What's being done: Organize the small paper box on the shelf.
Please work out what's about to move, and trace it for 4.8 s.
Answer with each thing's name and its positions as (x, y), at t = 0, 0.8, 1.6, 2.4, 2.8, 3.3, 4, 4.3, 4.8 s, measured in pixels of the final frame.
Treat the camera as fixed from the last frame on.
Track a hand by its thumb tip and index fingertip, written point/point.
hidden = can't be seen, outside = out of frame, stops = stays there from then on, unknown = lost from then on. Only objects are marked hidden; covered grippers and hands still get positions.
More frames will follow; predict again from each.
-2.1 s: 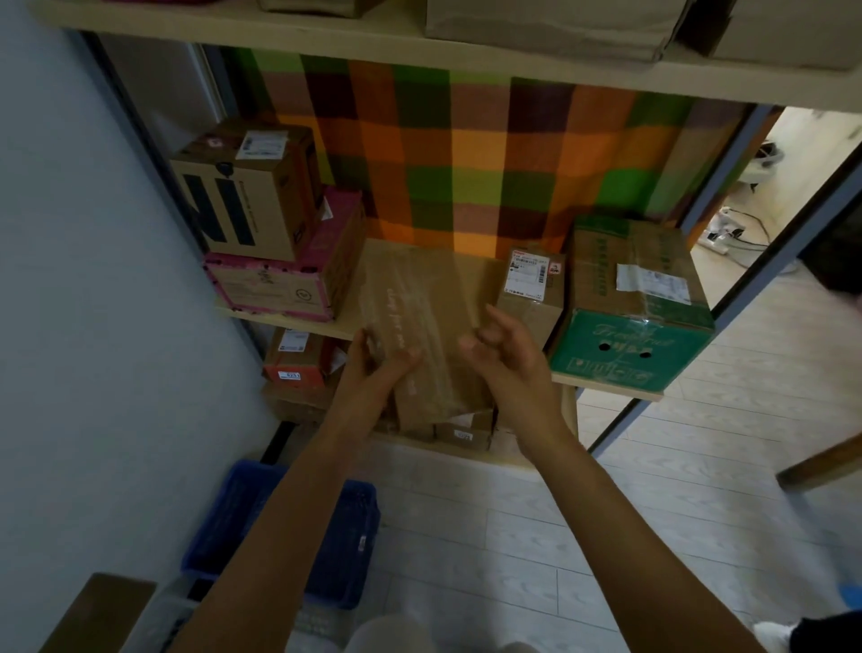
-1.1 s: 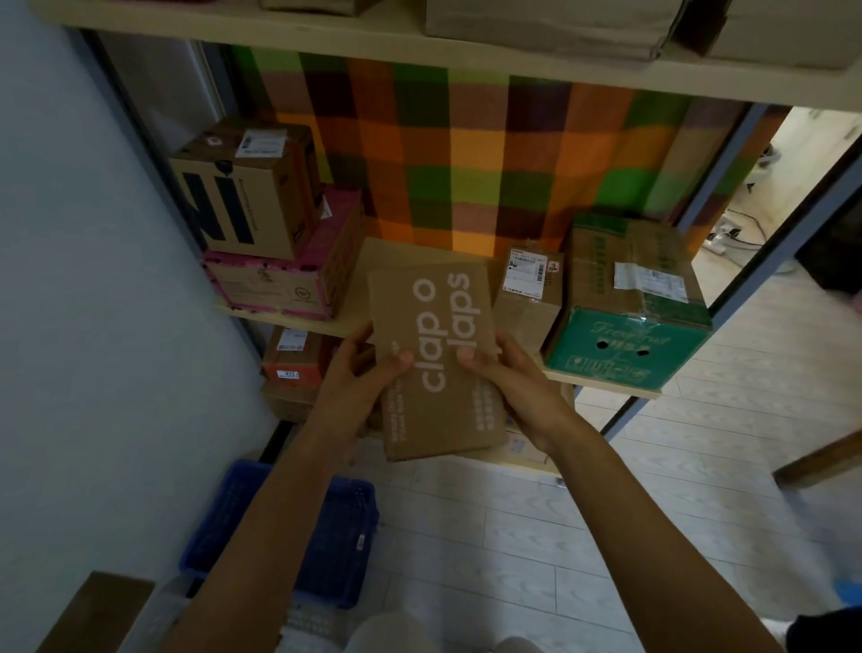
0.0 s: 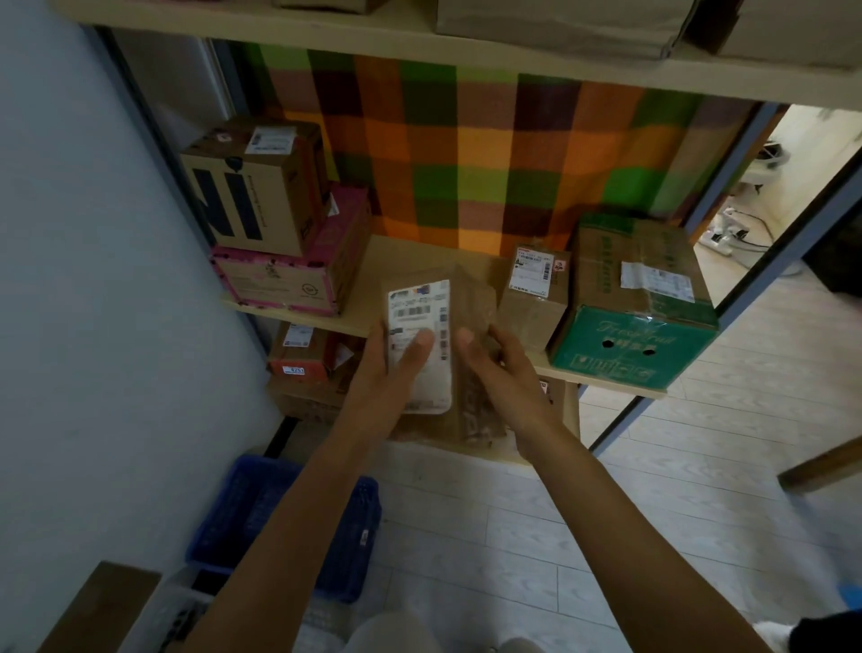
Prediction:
small brown 'clap o claps' box: (439, 355) (440, 351) (436, 343) (434, 334) (435, 329) (439, 302) (458, 305) (457, 296) (433, 321)
left hand: (428, 338)/(416, 309) (426, 331)/(389, 316) (441, 340)/(387, 308) (430, 342)/(377, 288) (423, 338)/(372, 289) (408, 323)/(386, 293) (444, 340)/(419, 299) (437, 338)/(401, 288) (430, 342)/(370, 295)
right hand: (462, 330)/(474, 316) (489, 326)/(490, 319) (463, 337)/(496, 311) (476, 331)/(481, 302) (456, 341)/(472, 306) (473, 332)/(490, 298) (461, 348)/(478, 305) (540, 289)/(501, 293) (487, 309)/(475, 302)

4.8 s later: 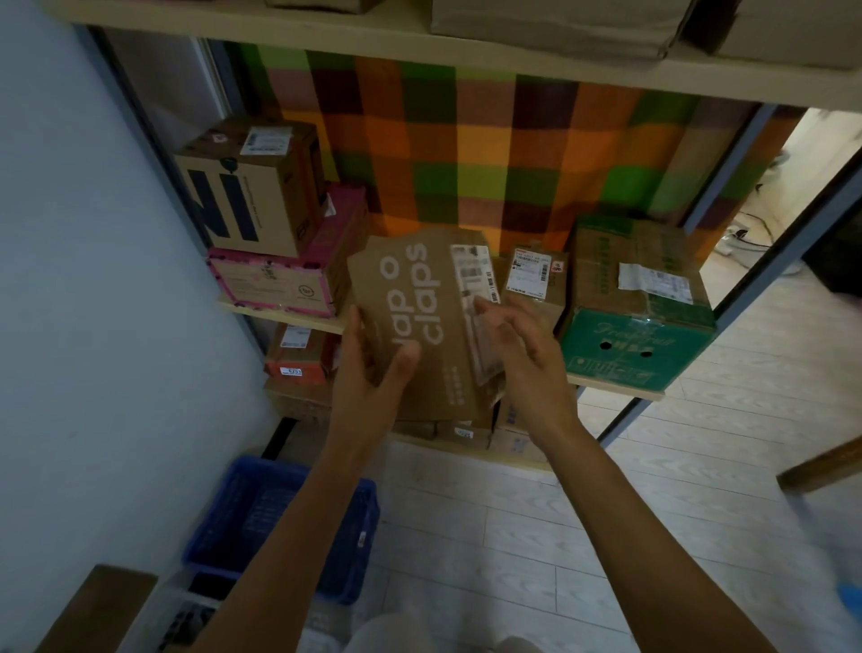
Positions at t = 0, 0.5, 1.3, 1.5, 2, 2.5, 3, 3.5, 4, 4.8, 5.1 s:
small brown 'clap o claps' box: (428, 324) (449, 344) (444, 321) (444, 299) (437, 284) stops
small square brown box with red sticker: (533, 284) (533, 284) (533, 284) (533, 284) (533, 284) (525, 280) (522, 299) (532, 367) (556, 395) (564, 374) (593, 387)
left hand: (424, 347)/(364, 298) (441, 343)/(409, 334) (443, 337)/(432, 323) (432, 310)/(426, 302) (421, 293)/(423, 286) (498, 259)/(499, 258) (498, 300)/(491, 305) (519, 371)/(504, 358) (553, 418)/(520, 377) (556, 399)/(511, 346) (555, 375)/(535, 362)
right hand: (482, 314)/(470, 305) (486, 353)/(484, 326) (456, 340)/(462, 312) (449, 304)/(456, 285) (450, 293)/(448, 283) (526, 283)/(543, 275) (505, 310)/(546, 311) (534, 373)/(544, 363) (603, 378)/(591, 368) (576, 389)/(596, 347) (619, 369)/(638, 350)

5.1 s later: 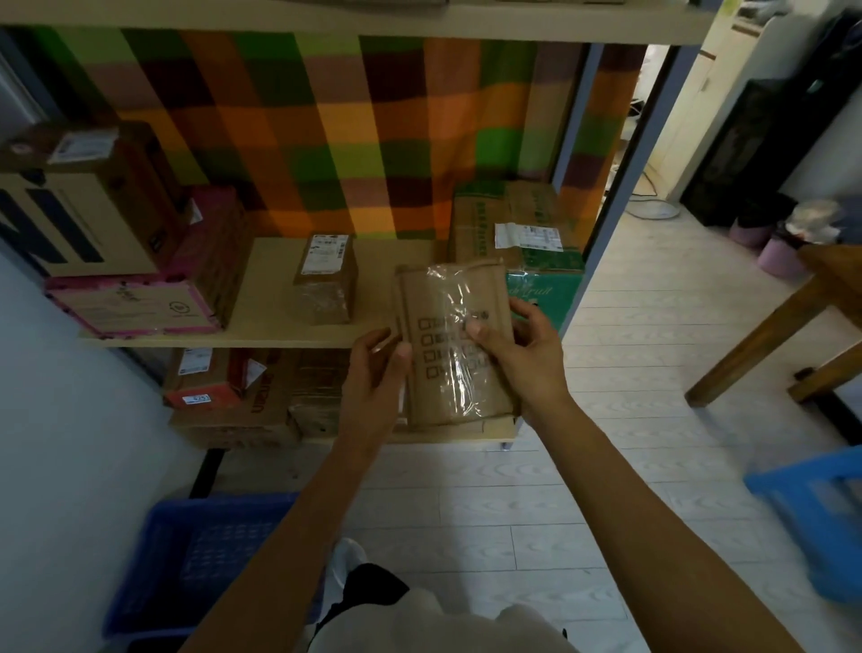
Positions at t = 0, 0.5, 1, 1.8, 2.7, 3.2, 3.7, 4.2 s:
small square brown box with red sticker: (455, 343) (449, 334) (440, 328) (458, 305) (457, 298) (459, 304) (439, 310) (369, 293)
left hand: (409, 338)/(399, 330) (440, 353)/(404, 307) (423, 338)/(399, 316) (439, 334)/(416, 296) (448, 334)/(408, 291) (442, 324)/(403, 283) (423, 322)/(382, 281) (293, 298)/(311, 299)
right hand: (475, 320)/(495, 299) (457, 348)/(482, 296) (514, 294)/(477, 307) (541, 265)/(498, 282) (533, 270)/(489, 278) (461, 325)/(485, 290) (464, 292)/(460, 284) (415, 274)/(406, 284)

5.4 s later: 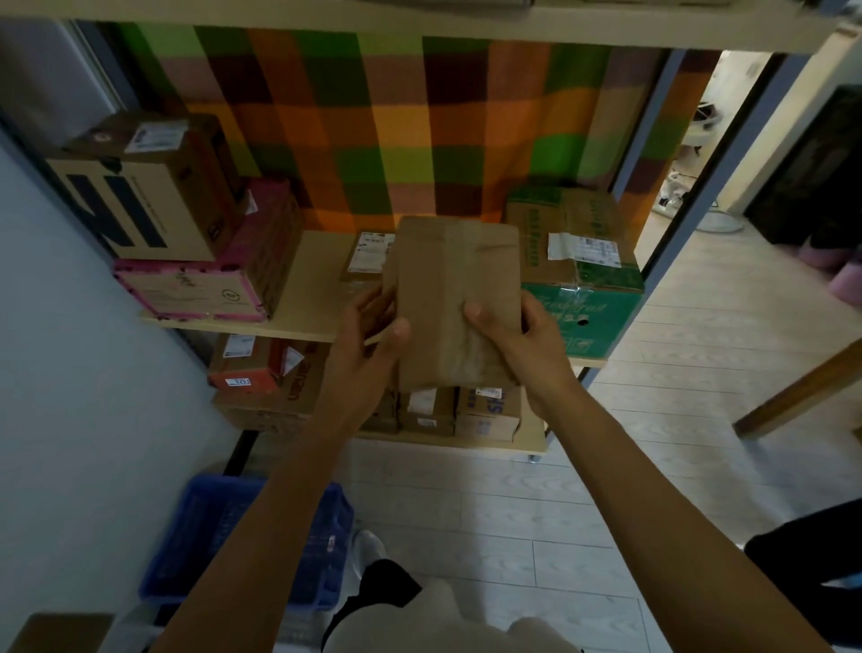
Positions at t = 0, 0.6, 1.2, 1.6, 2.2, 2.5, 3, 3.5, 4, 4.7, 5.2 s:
small square brown box with red sticker: (455, 304) (434, 324) (449, 335) (447, 337) (454, 348) (454, 349) (454, 349) (452, 317) (465, 329) (481, 323) (483, 299)
left hand: (414, 321)/(388, 282) (424, 326)/(394, 296) (417, 334)/(382, 291) (422, 347)/(410, 326) (401, 356)/(407, 340) (401, 325)/(421, 325) (439, 367)/(428, 335) (451, 373)/(416, 328) (438, 336)/(407, 307) (460, 343)/(422, 289) (481, 361)/(432, 288)
right hand: (470, 302)/(480, 283) (466, 316)/(471, 298) (489, 331)/(519, 304) (483, 338)/(514, 302) (511, 336)/(500, 324) (499, 343)/(500, 324) (469, 346)/(494, 309) (544, 291)/(495, 289) (484, 324)/(499, 304) (496, 318)/(512, 293) (482, 343)/(518, 295)

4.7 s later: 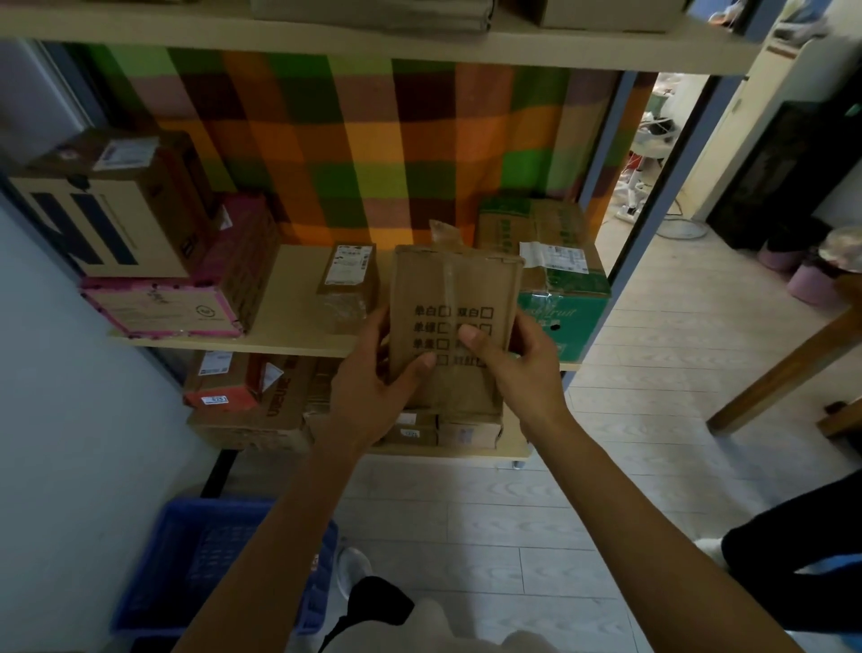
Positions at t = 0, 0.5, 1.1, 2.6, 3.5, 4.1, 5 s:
small square brown box with red sticker: (453, 329) (454, 305) (456, 301) (462, 328) (442, 348) (440, 360) (439, 350)
left hand: (432, 349)/(395, 298) (454, 366)/(405, 296) (452, 376)/(402, 308) (450, 398)/(408, 316) (395, 322)/(362, 298) (407, 361)/(394, 339) (423, 363)/(416, 337)
right hand: (467, 323)/(482, 299) (454, 348)/(486, 300) (527, 289)/(486, 287) (506, 301)/(492, 311) (479, 339)/(497, 323) (515, 306)/(499, 316) (485, 329)/(466, 325)

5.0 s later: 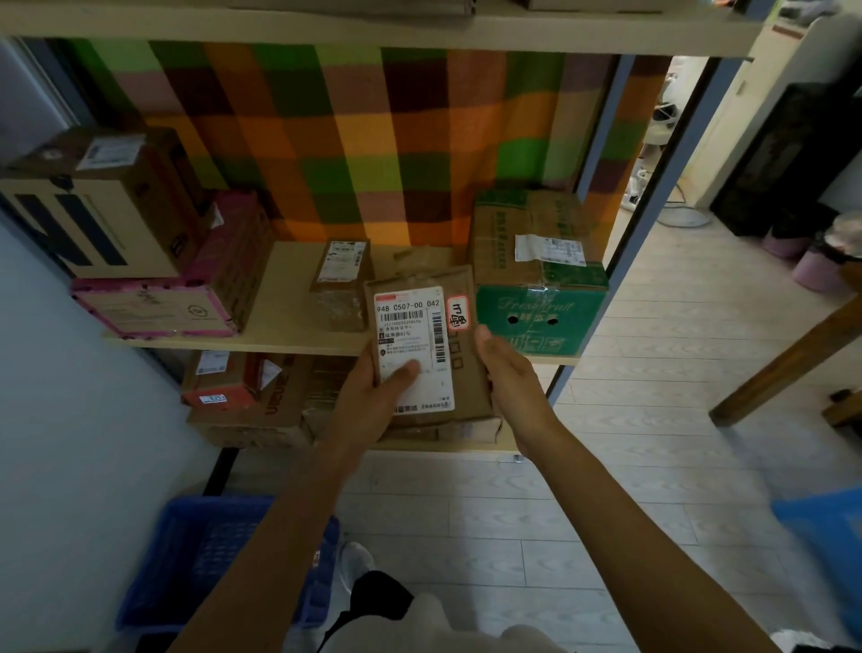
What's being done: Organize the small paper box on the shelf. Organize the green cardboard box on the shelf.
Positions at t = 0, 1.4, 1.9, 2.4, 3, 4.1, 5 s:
small square brown box with red sticker: (428, 350) (414, 272) (407, 277) (409, 268) (414, 274) stops
green and brown cardboard box: (536, 271) (536, 271) (536, 271) (536, 271) (532, 271) (529, 382) (343, 562)
left hand: (413, 364)/(406, 337) (389, 278)/(382, 261) (387, 275)/(384, 263) (386, 268)/(378, 265) (477, 295)/(471, 281) (517, 398)/(490, 413) (290, 615)/(276, 629)
right hand: (474, 328)/(457, 324) (428, 272)/(429, 257) (430, 271)/(427, 259) (452, 271)/(457, 264) (568, 281)/(572, 287) (605, 388)/(605, 400) (367, 527)/(392, 498)

